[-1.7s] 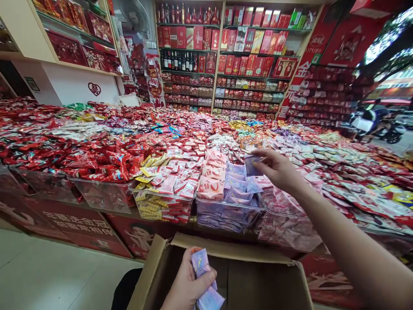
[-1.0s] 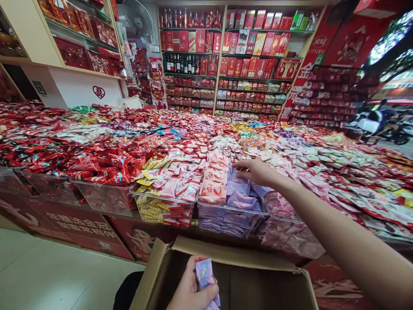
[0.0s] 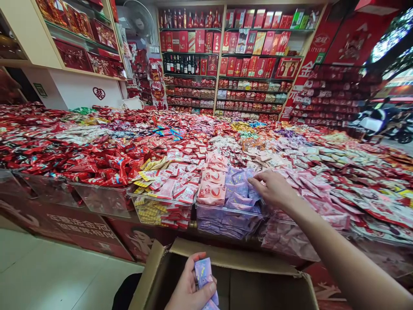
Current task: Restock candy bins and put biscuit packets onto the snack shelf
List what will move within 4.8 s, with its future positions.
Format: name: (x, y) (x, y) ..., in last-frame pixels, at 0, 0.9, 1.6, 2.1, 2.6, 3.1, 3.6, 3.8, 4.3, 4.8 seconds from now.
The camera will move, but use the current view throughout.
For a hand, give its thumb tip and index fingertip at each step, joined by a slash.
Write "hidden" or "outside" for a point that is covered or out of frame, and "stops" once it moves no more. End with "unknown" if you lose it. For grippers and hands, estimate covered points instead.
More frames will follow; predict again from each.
purple snack packet: (203, 272) (202, 274) (204, 273) (204, 272) (226, 249) (240, 243) (255, 172) (250, 175) (249, 179) hidden
purple snack packet: (212, 303) (211, 301) (212, 304) (213, 297) (230, 300) outside outside outside stops
left hand: (216, 283)/(204, 256) (214, 283)/(204, 257) (216, 283)/(205, 256) (214, 283)/(202, 254) (240, 258)/(221, 221) (240, 266)/(223, 231) (214, 279)/(204, 254) (209, 281)/(201, 258) (208, 279)/(201, 257) (205, 281)/(199, 260)
right hand: (250, 179)/(251, 186) (233, 172)/(235, 175) (255, 191)/(254, 194) (247, 174)/(243, 172) (227, 237)/(227, 237) (243, 234)/(242, 234) (257, 173)/(255, 170) (251, 172)/(251, 163) (246, 174)/(244, 176) (242, 164)/(239, 166)

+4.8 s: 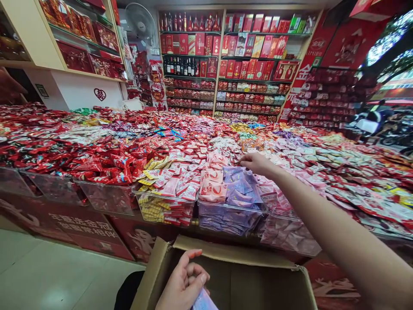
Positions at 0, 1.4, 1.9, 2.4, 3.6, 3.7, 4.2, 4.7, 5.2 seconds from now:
purple snack packet: (204, 302) outside outside outside (240, 266) (240, 263) (243, 267) (241, 272) (239, 274)
purple snack packet: hidden (235, 284) (191, 225) (154, 159) hidden hidden hidden hidden hidden
left hand: (208, 272)/(201, 254) (232, 294)/(228, 272) (191, 236)/(187, 222) (183, 230)/(181, 214) (235, 256)/(242, 259) (234, 254)/(240, 255) (236, 258)/(242, 254) (243, 267)/(243, 264) (229, 245)/(240, 262)
right hand: (242, 163)/(239, 165) outside unknown

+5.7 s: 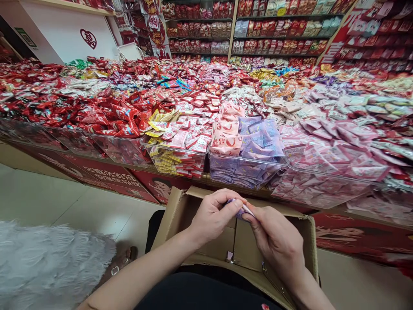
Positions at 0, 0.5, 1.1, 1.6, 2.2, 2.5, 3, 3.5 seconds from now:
purple snack packet: (241, 208) (243, 211) (245, 216) (245, 217) (242, 212) (237, 211) (224, 204) (226, 228)
left hand: (242, 202)/(247, 206) (245, 208)/(248, 210) (247, 208)/(245, 215) (247, 204)/(245, 213) (238, 192)/(236, 191) (231, 191)/(232, 187) (222, 202)/(223, 192) (228, 225)/(227, 212)
right hand: (248, 219)/(241, 209) (251, 222)/(246, 211) (251, 220)/(245, 211) (251, 217)/(245, 215) (251, 203)/(248, 216) (244, 207)/(241, 209) (257, 232)/(256, 235) (227, 237)/(226, 233)

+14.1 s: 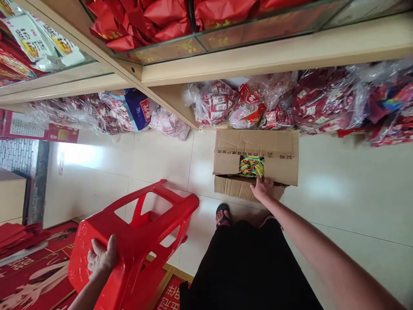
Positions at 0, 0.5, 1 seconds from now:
red plastic stool: (131, 241) (141, 229) (152, 216)
cardboard carton of green and yellow packets: (255, 164) (258, 160) (264, 166)
flat cardboard piece: hidden (290, 158) (341, 165)
right hand: (252, 185)/(260, 180) (280, 172)/(279, 157) (357, 186)/(370, 171)

